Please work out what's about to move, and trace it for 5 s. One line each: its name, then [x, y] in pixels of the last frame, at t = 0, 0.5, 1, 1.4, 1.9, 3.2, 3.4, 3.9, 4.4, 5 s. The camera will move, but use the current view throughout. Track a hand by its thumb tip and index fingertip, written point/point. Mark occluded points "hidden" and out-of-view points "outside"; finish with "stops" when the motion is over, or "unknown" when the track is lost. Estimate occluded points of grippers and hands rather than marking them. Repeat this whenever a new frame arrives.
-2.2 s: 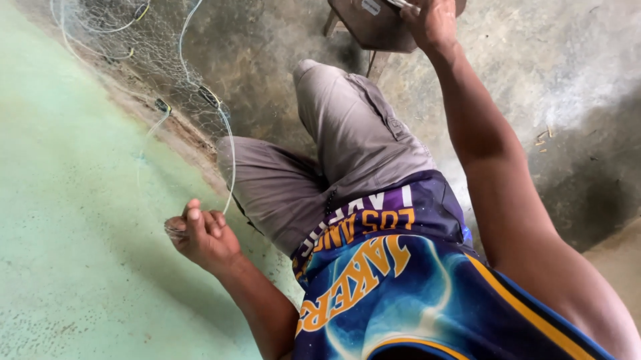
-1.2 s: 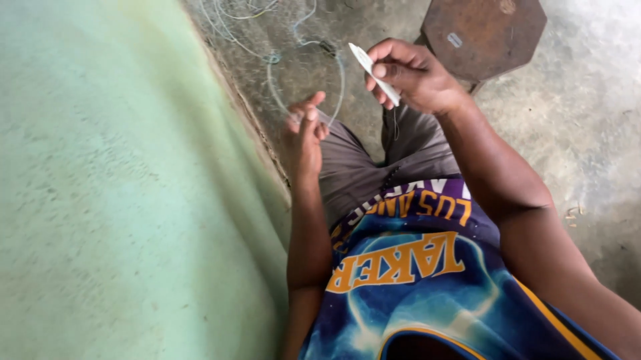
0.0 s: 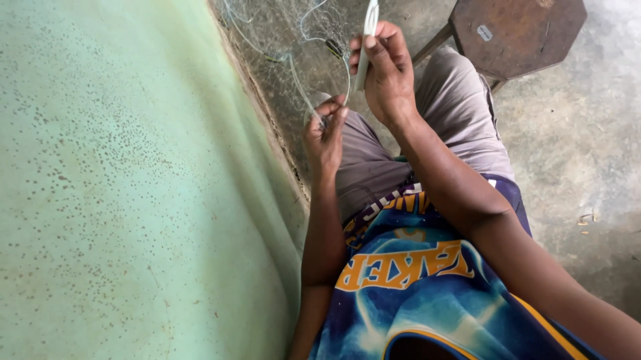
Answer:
white netting needle: [367, 44] [405, 39] [382, 80] [365, 110] [416, 101] [361, 108] [328, 133] [316, 137] [308, 135] [302, 115]
fishing net with weighted line: [306, 52] [300, 58] [296, 83] [304, 89] [337, 98] [291, 120] [290, 115] [291, 110] [289, 107] [289, 99]
left hand: [343, 111]/[343, 102] [334, 123]/[332, 115] [292, 139]/[299, 132] [294, 137]/[299, 130] [308, 126]/[312, 125] [294, 147]/[291, 147] [286, 146]/[288, 146] [293, 143]/[297, 144] [289, 141]/[295, 132] [309, 137]/[308, 121]
right hand: [369, 40]/[369, 37] [418, 20]/[411, 4] unknown

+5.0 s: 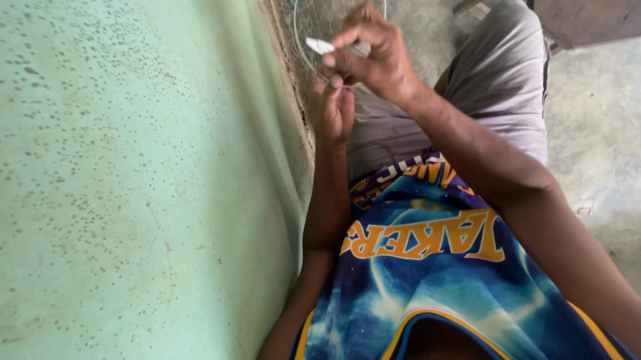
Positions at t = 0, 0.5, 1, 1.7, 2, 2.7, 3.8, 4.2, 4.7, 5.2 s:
white netting needle: [339, 48] hidden hidden [363, 84] [406, 54] [377, 54] [407, 53] [410, 52] [440, 61] [364, 102]
fishing net with weighted line: [322, 25] [336, 36] [328, 43] [311, 51] [315, 50] [321, 40] [326, 37] [333, 36] [327, 35] [333, 33]
left hand: [339, 78]/[340, 58] [328, 73]/[338, 67] [323, 77]/[332, 76] [326, 77]/[337, 75] [325, 79]/[336, 78] [340, 75]/[342, 72] [339, 73]/[346, 71] [340, 74]/[350, 60] [334, 75]/[335, 77] [335, 75]/[343, 63]

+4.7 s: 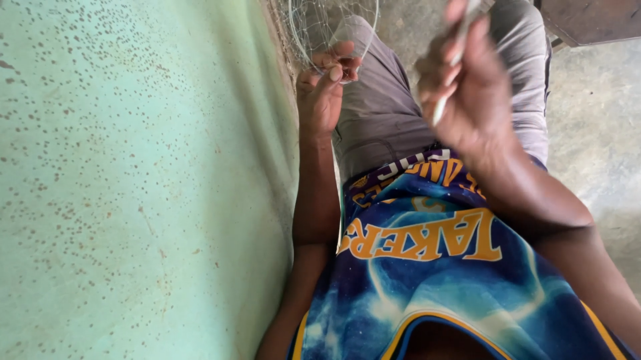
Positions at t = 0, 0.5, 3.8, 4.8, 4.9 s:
white netting needle: [455, 60] [370, 99] outside [348, 150] [347, 155]
fishing net with weighted line: [333, 27] [339, 25] [313, 19] [319, 22] [321, 20]
left hand: [339, 70]/[340, 73] [341, 70]/[349, 58] [317, 58]/[314, 70] [321, 77]/[322, 81] [322, 76]/[323, 82]
right hand: [473, 34]/[447, 24] [370, 92]/[363, 98] outside [346, 149]/[330, 140] [342, 154]/[327, 142]

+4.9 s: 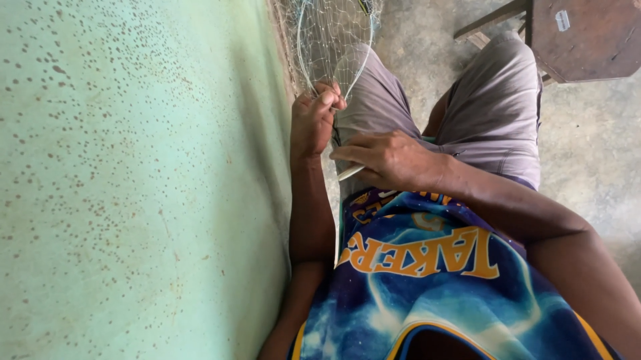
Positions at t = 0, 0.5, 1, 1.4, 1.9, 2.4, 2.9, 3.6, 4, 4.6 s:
white netting needle: [355, 170] [400, 63] [367, 42] [341, 57] [333, 67] [332, 81] [393, 161] [385, 39] [343, 62] [339, 77]
fishing net with weighted line: [334, 45] [325, 45] [317, 46] [303, 49] [301, 51] [304, 47] [320, 51] [323, 50] [318, 36] [325, 32]
left hand: [331, 96]/[332, 101] [320, 93]/[318, 100] [312, 95]/[309, 100] [310, 96]/[308, 100] [313, 97]/[311, 100] [317, 94]/[319, 97] [317, 90]/[318, 94] stops
right hand: [350, 169]/[336, 156] [391, 80]/[389, 76] [373, 47]/[370, 39] [350, 60]/[341, 41] [346, 61]/[325, 55] [338, 95]/[328, 70] [379, 144]/[375, 142] [403, 47]/[389, 49] [353, 56]/[350, 57] [344, 72]/[342, 74]

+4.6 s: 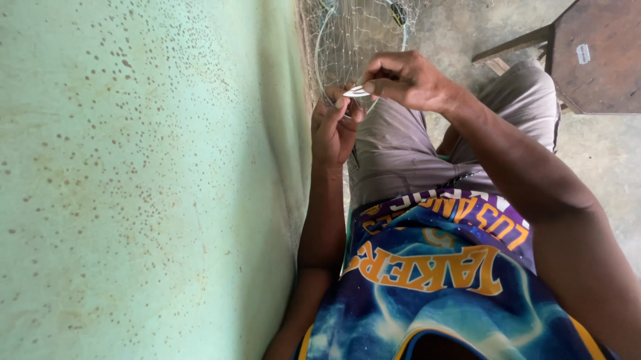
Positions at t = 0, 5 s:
fishing net with weighted line: [355, 48] [367, 60]

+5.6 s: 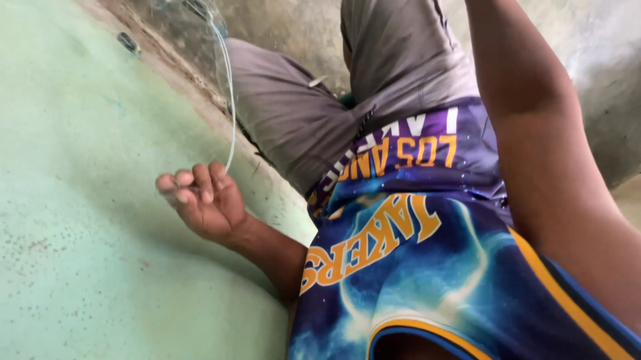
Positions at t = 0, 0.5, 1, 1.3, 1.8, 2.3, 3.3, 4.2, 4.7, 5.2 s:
fishing net with weighted line: [185, 75] [162, 56] [180, 95] [166, 109] [156, 124] [160, 121] [171, 113] [156, 117] [158, 119] [164, 118]
small razor blade: hidden hidden hidden [307, 28] [245, 96] [235, 109] [233, 83] [236, 112] [211, 140] [211, 138]
left hand: [182, 191]/[163, 175] [176, 190]/[168, 184] [198, 160]/[188, 159] [189, 155]/[182, 156] [205, 153]/[195, 152] [203, 145]/[188, 146] [200, 152]/[182, 154] [206, 148]/[189, 154] [211, 146]/[195, 153] [213, 144]/[199, 151]
right hand: [319, 70]/[312, 62] [487, 3]/outside unknown

